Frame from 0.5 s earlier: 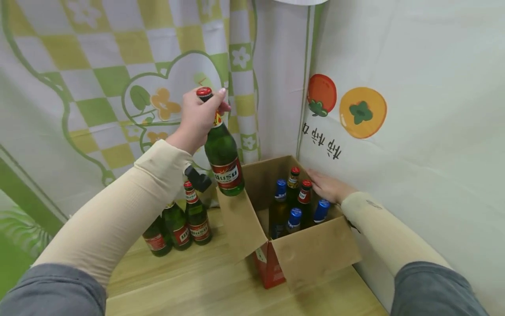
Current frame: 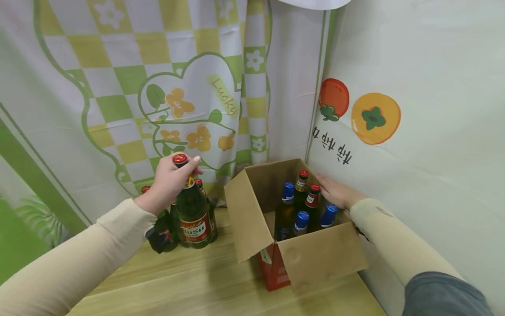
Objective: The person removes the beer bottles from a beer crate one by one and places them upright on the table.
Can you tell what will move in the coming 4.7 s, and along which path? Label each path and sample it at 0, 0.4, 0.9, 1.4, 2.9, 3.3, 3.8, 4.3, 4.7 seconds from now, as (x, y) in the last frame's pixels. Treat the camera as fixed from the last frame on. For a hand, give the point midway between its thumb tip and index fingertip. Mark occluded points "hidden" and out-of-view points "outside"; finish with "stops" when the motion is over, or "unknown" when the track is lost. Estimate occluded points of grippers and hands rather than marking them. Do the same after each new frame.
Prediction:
green beer bottle with red cap: (192, 207) (154, 223) (117, 227) (112, 224) (127, 220) (131, 217) stops
left hand: (204, 162) (167, 181) (126, 186) (114, 188) (131, 189) (136, 188) (138, 189) (124, 169) (139, 146)

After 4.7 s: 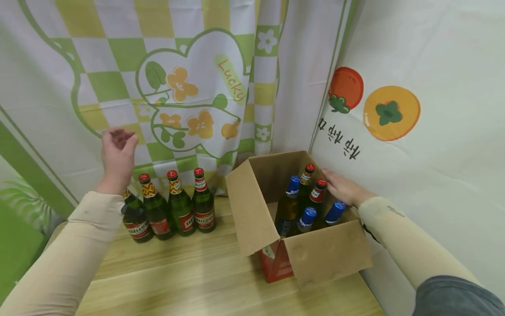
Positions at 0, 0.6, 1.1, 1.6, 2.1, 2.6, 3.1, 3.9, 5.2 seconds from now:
clear beer bottle with blue cap: (304, 225) (304, 225) (304, 225) (304, 225) (302, 224) (303, 223) (296, 221) (275, 187) (114, 222)
left hand: (137, 132) (226, 153) (288, 183) (315, 204) (315, 226) (319, 224) (318, 211) (282, 140) (120, 167)

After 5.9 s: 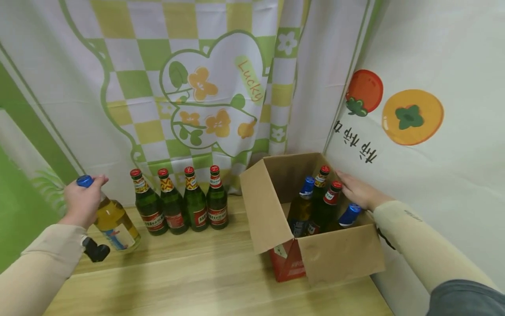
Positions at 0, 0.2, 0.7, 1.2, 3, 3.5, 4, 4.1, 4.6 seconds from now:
clear beer bottle with blue cap: (113, 220) (114, 220) (117, 217) (122, 213) (127, 206) (139, 205) stops
clear beer bottle with blue cap: (301, 210) (301, 210) (301, 210) (301, 210) (301, 210) (301, 210) (301, 211) (301, 212) (302, 221)
left hand: (112, 175) (112, 177) (115, 179) (121, 176) (121, 196) (246, 161) (310, 174) (310, 178) (319, 203)

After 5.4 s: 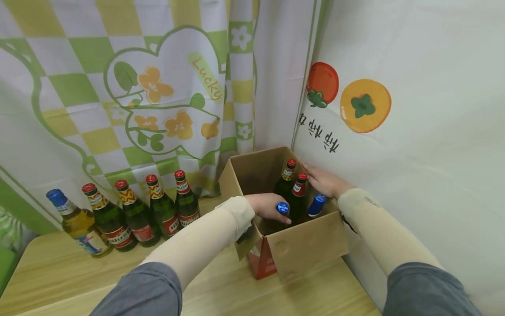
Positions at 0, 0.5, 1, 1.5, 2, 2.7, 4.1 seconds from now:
clear beer bottle with blue cap: (274, 224) (271, 212) (260, 174) (213, 163) (169, 195) (174, 228) (180, 229)
left hand: (291, 220) (290, 191) (255, 132) (190, 102) (169, 140) (180, 185) (186, 191)

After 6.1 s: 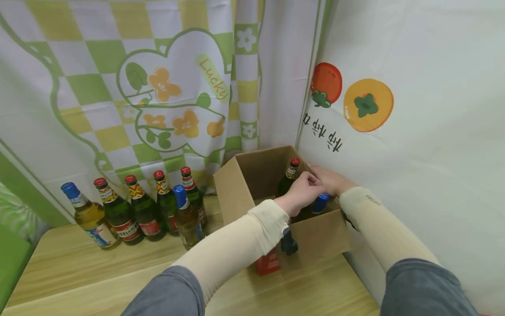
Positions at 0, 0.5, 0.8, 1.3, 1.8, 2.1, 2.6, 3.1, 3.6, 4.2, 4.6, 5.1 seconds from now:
clear beer bottle with blue cap: (318, 206) (317, 204) (314, 205) (312, 204) (309, 204) (309, 203) (301, 199) (285, 203) (260, 176) (188, 176) (168, 206) (145, 225)
left hand: (325, 185) (326, 203) (323, 202) (322, 203) (321, 199) (321, 200) (313, 189) (294, 169) (249, 121) (176, 113) (163, 150) (144, 174)

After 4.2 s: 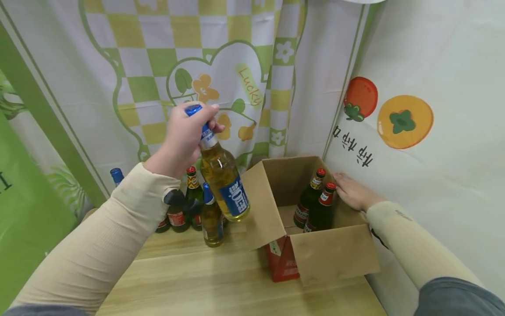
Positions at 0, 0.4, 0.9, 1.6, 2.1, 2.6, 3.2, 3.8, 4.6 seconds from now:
clear beer bottle with blue cap: (222, 172) (201, 197) (178, 213) (177, 224) (181, 227) (183, 224) (184, 226) (186, 221) (190, 219)
left hand: (220, 114) (204, 146) (183, 167) (184, 186) (187, 190) (190, 190) (189, 199) (192, 195) (194, 192)

